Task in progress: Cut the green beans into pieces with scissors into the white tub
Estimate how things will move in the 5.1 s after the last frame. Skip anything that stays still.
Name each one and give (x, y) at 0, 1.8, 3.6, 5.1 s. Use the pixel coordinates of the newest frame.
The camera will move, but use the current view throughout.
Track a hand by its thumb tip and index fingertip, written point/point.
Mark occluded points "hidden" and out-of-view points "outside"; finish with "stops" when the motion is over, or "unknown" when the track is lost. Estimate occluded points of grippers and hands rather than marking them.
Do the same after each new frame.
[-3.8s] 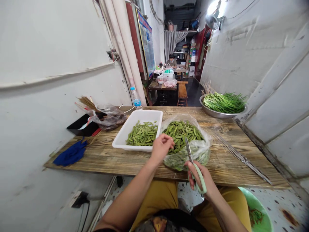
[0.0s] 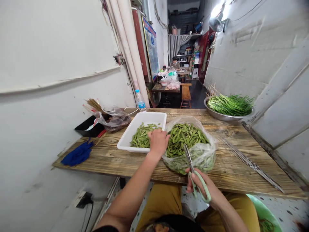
green bean pod: hidden (184, 149) (182, 148) (170, 142)
left hand: (168, 135)/(165, 132) (185, 150)/(187, 152) (185, 151)/(187, 150) (173, 140)/(172, 140)

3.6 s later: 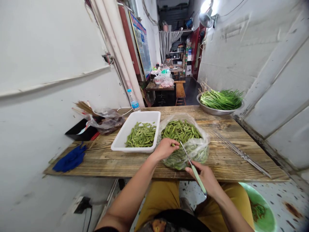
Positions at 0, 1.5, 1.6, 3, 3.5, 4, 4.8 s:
green bean pod: (176, 145) (164, 139) hidden hidden hidden hidden hidden
left hand: (179, 147)/(181, 146) (167, 138)/(165, 137) (151, 132)/(150, 126) (185, 147)/(181, 146) (179, 144)/(179, 143) (181, 150)/(180, 157) (174, 140)/(175, 139)
right hand: (187, 169)/(185, 164) (188, 163)/(186, 165) (191, 162)/(185, 164) (184, 165)/(185, 171) (186, 163)/(185, 166) (187, 164)/(186, 170) (189, 163)/(185, 164)

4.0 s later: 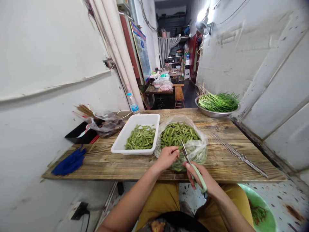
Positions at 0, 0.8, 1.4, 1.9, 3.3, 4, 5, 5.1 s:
left hand: (180, 151)/(179, 158) (173, 142)/(174, 141) (177, 146)/(177, 143) (177, 146)/(173, 144) (174, 159)/(178, 158) (177, 151)/(174, 157) (179, 149)/(175, 152) (180, 149)/(176, 152)
right hand: (185, 164)/(185, 170) (187, 164)/(184, 165) (183, 161)/(182, 162) (182, 161)/(183, 163) (189, 163)/(184, 167) (180, 170)/(181, 169) (183, 164)/(181, 168) (183, 164)/(181, 168)

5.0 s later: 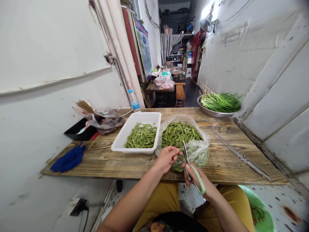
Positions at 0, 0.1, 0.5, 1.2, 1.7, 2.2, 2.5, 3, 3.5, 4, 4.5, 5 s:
green bean pod: (180, 153) (180, 153) (155, 135) hidden hidden hidden hidden hidden hidden hidden hidden hidden
green bean pod: hidden hidden hidden hidden (181, 150) (179, 148) (178, 147) (178, 151) (167, 143) hidden hidden hidden
left hand: (181, 149)/(177, 152) (182, 150)/(178, 152) (157, 137)/(156, 135) (172, 138)/(173, 138) (184, 150)/(180, 148) (181, 150)/(180, 147) (179, 144)/(180, 144) (181, 150)/(178, 149) (168, 143)/(167, 142) (170, 139)/(172, 141) (180, 149)/(181, 148) (182, 148)/(177, 147)

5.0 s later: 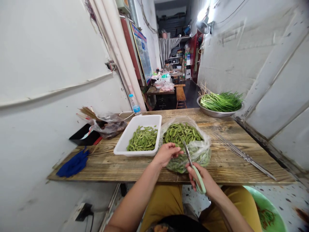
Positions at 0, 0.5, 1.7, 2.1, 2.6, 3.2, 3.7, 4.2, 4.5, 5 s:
left hand: (183, 149)/(177, 148) (184, 150)/(181, 151) (181, 146)/(184, 148) (182, 148)/(180, 154) (180, 144)/(177, 144) (176, 142)/(173, 144) (175, 138)/(178, 136) (172, 141)/(176, 140) (181, 133)/(184, 130) (179, 135)/(179, 137)
right hand: (187, 166)/(187, 169) (186, 167)/(187, 172) (187, 164)/(187, 168) (186, 166)/(187, 170) (187, 164)/(186, 170) (183, 165)/(186, 173) (192, 163)/(186, 167) (194, 161)/(189, 165) (194, 163)/(190, 167) (191, 161)/(188, 167)

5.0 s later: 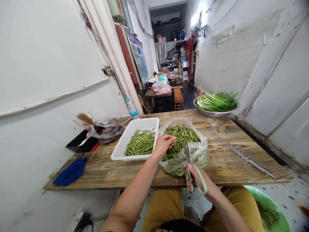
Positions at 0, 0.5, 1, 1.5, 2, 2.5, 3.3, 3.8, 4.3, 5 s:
green bean pod: (173, 139) (176, 148) (175, 149) (174, 149) (158, 143) hidden hidden hidden hidden hidden
left hand: (176, 137)/(175, 139) (179, 146)/(177, 149) (177, 146)/(177, 147) (177, 145)/(174, 147) (160, 142)/(159, 142) (181, 140)/(183, 135) (178, 151)/(179, 151) (177, 146)/(174, 148) (171, 144)/(169, 146) (174, 137)/(174, 138)
right hand: (188, 163)/(185, 169) (180, 164)/(182, 169) (184, 165)/(182, 168) (185, 164)/(182, 168) (185, 165)/(183, 168) (190, 165)/(186, 169) (181, 164)/(183, 171) (182, 164)/(181, 171) (181, 165)/(182, 172) (191, 165)/(185, 168)

